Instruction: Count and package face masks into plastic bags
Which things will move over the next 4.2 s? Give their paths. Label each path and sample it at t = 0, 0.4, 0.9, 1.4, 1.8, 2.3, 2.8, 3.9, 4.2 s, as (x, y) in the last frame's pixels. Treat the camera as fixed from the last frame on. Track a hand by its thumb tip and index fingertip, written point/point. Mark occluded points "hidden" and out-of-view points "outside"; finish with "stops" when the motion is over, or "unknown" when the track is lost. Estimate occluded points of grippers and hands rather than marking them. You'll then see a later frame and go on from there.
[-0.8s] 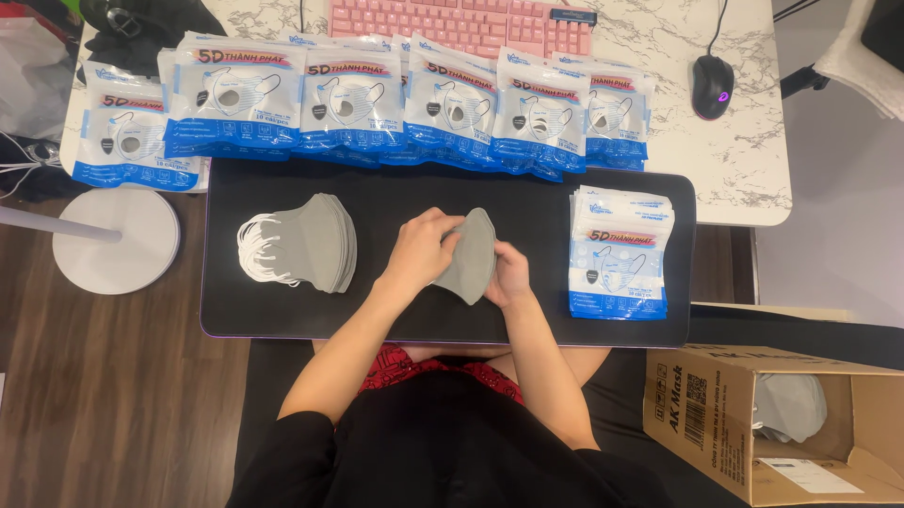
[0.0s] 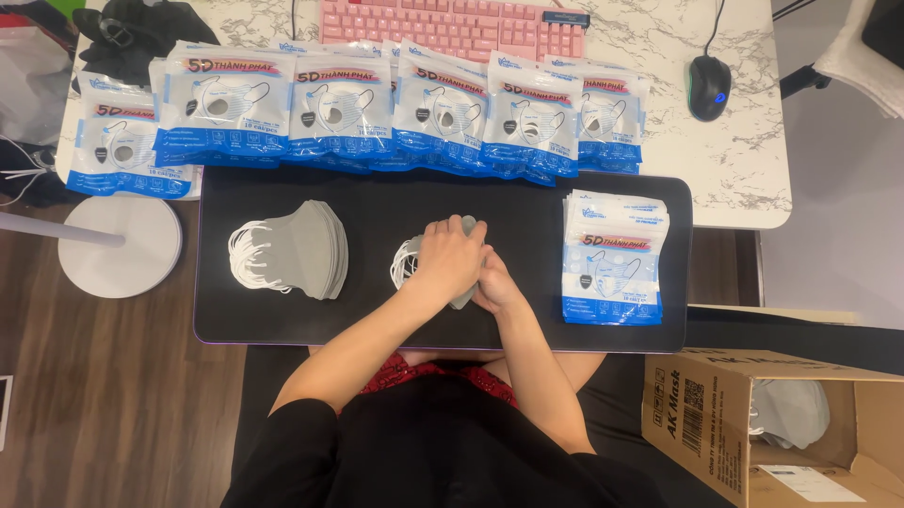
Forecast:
small bunch of gray face masks: (449, 264) (444, 264) (447, 262) (447, 262) (448, 261) (449, 259) hidden (470, 277) (477, 307)
blue and white plastic mask bag: (613, 261) (613, 261) (613, 261) (613, 261) (614, 262) (607, 257) (432, 261) (399, 264) (399, 261)
left hand: (485, 246)/(480, 229) (485, 248)/(492, 226) (578, 279)/(573, 260) (582, 278)/(564, 270) (578, 266)/(566, 248) (559, 250)/(563, 241) (441, 236)/(446, 228) (438, 281)/(445, 280) (445, 282)/(448, 272)
right hand: (458, 261)/(455, 251) (456, 266)/(452, 251) (455, 259)/(455, 250) (456, 256)/(456, 247) (459, 255)/(457, 246) (462, 248)/(460, 241) (454, 248)/(456, 244) (474, 281)/(476, 272) (477, 297)/(480, 285)

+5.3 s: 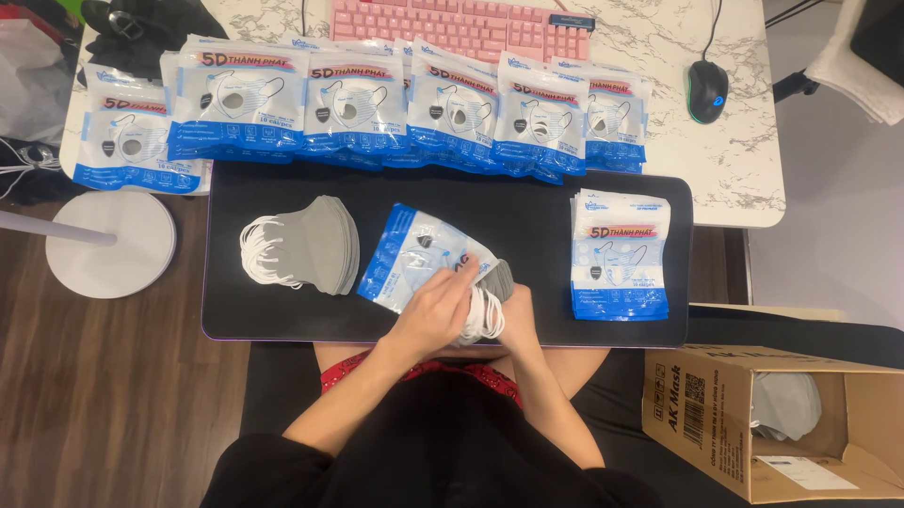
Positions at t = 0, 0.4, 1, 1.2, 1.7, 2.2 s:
blue and white plastic mask bag: (427, 264) (433, 259) (426, 256) (429, 252) (449, 259) (440, 263)
left hand: (466, 289)/(478, 261) (479, 292)/(490, 270) (471, 284)/(479, 271) (473, 285)/(481, 277) (478, 308)/(479, 286) (472, 303)/(475, 284)
right hand: (469, 292)/(482, 301) (465, 291)/(477, 293) (466, 298)/(482, 295) (471, 296)/(489, 298) (478, 292)/(501, 304) (470, 294)/(488, 300)

